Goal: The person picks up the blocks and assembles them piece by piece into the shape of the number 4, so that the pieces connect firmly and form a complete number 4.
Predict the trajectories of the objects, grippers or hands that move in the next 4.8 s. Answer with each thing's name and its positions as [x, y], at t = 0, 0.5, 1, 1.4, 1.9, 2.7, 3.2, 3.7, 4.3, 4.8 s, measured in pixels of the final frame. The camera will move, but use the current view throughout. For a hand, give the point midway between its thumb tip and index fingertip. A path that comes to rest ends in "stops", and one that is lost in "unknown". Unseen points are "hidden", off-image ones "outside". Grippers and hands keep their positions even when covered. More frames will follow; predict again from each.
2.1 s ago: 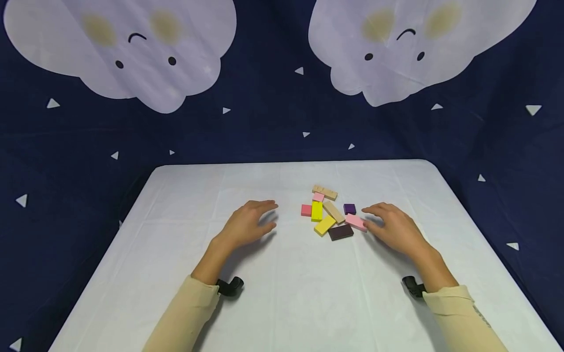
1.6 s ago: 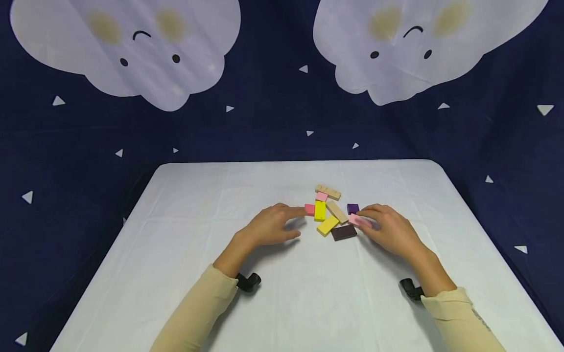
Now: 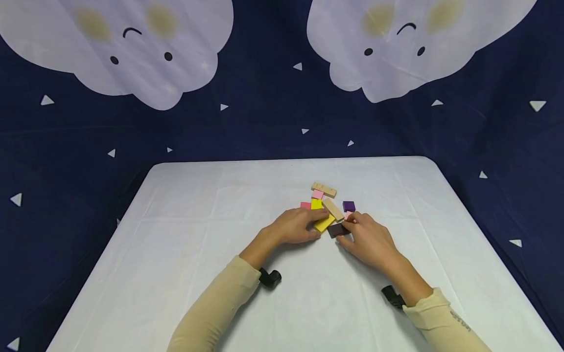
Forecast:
dark brown rectangular block: [338, 230] [338, 230] [339, 228] [338, 229] [338, 229] [332, 248] [323, 256] [317, 265] [312, 274] [311, 275]
right hand: [341, 233] [341, 232] [340, 229] [341, 230] [341, 231] [333, 250] [323, 258] [316, 268] [311, 277] [311, 278]

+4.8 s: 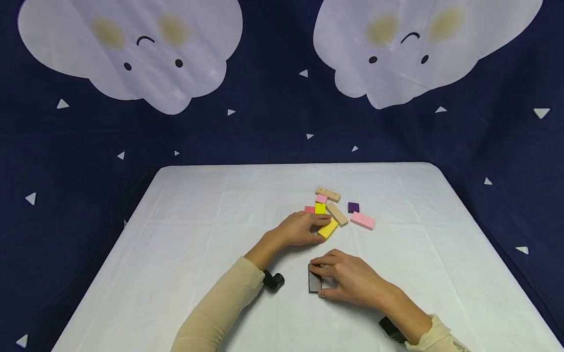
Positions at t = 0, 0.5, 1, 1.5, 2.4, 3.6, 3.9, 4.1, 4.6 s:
right hand: [315, 282] [315, 282] [315, 281] [315, 272] [336, 232] [357, 197] [357, 202] [356, 203] [353, 206]

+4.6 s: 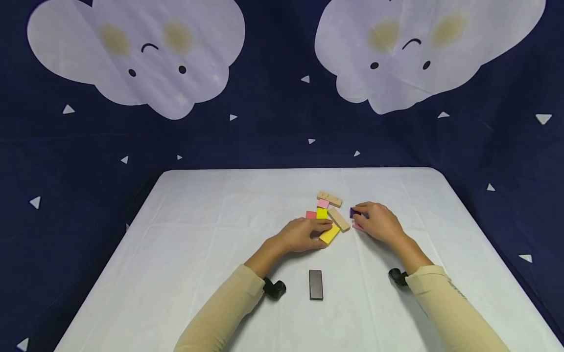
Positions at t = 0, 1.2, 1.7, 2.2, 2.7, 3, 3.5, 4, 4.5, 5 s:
yellow rectangular block: [329, 234] [329, 234] [329, 234] [329, 234] [329, 237] [327, 239] [326, 241] [325, 243] [321, 244] [318, 245]
left hand: [331, 236] [331, 237] [331, 237] [331, 237] [330, 240] [330, 241] [328, 243] [326, 245] [324, 247] [323, 248]

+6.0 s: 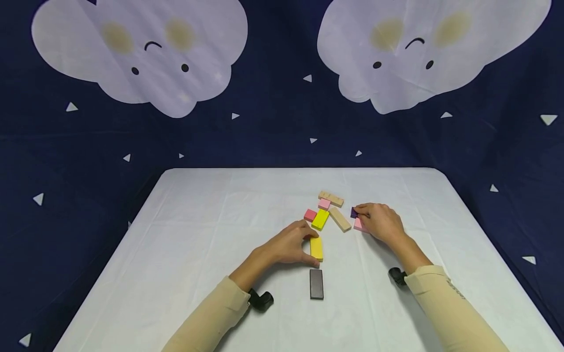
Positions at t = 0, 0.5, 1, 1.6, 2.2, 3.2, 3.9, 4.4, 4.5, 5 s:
left hand: [319, 253] [322, 247] [321, 264] [320, 264] [320, 261] stops

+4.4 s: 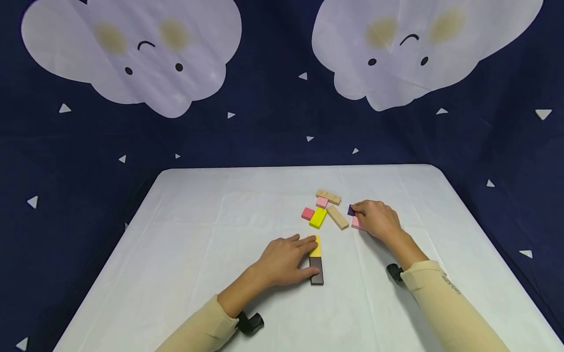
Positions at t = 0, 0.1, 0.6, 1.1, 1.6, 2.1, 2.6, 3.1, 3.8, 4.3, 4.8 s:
small purple block: [352, 210] [352, 210] [352, 210] [352, 209] [350, 208] [343, 210] [327, 215] [321, 225] [326, 238] [324, 235] [322, 231]
right hand: [356, 210] [356, 211] [355, 210] [356, 209] [354, 208] [345, 210] [328, 219] [322, 227] [327, 231] stops

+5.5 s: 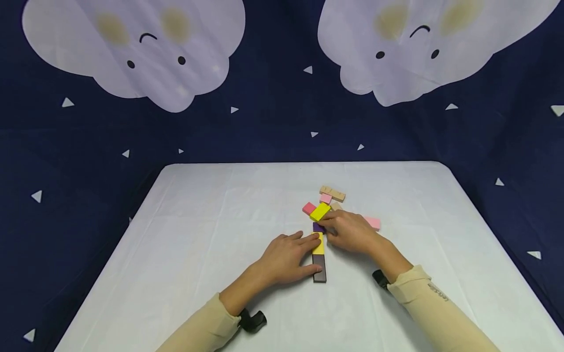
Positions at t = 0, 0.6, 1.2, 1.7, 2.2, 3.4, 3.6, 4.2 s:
right hand: [324, 229] [323, 229] [323, 228] [322, 228] [336, 218] [374, 222] stops

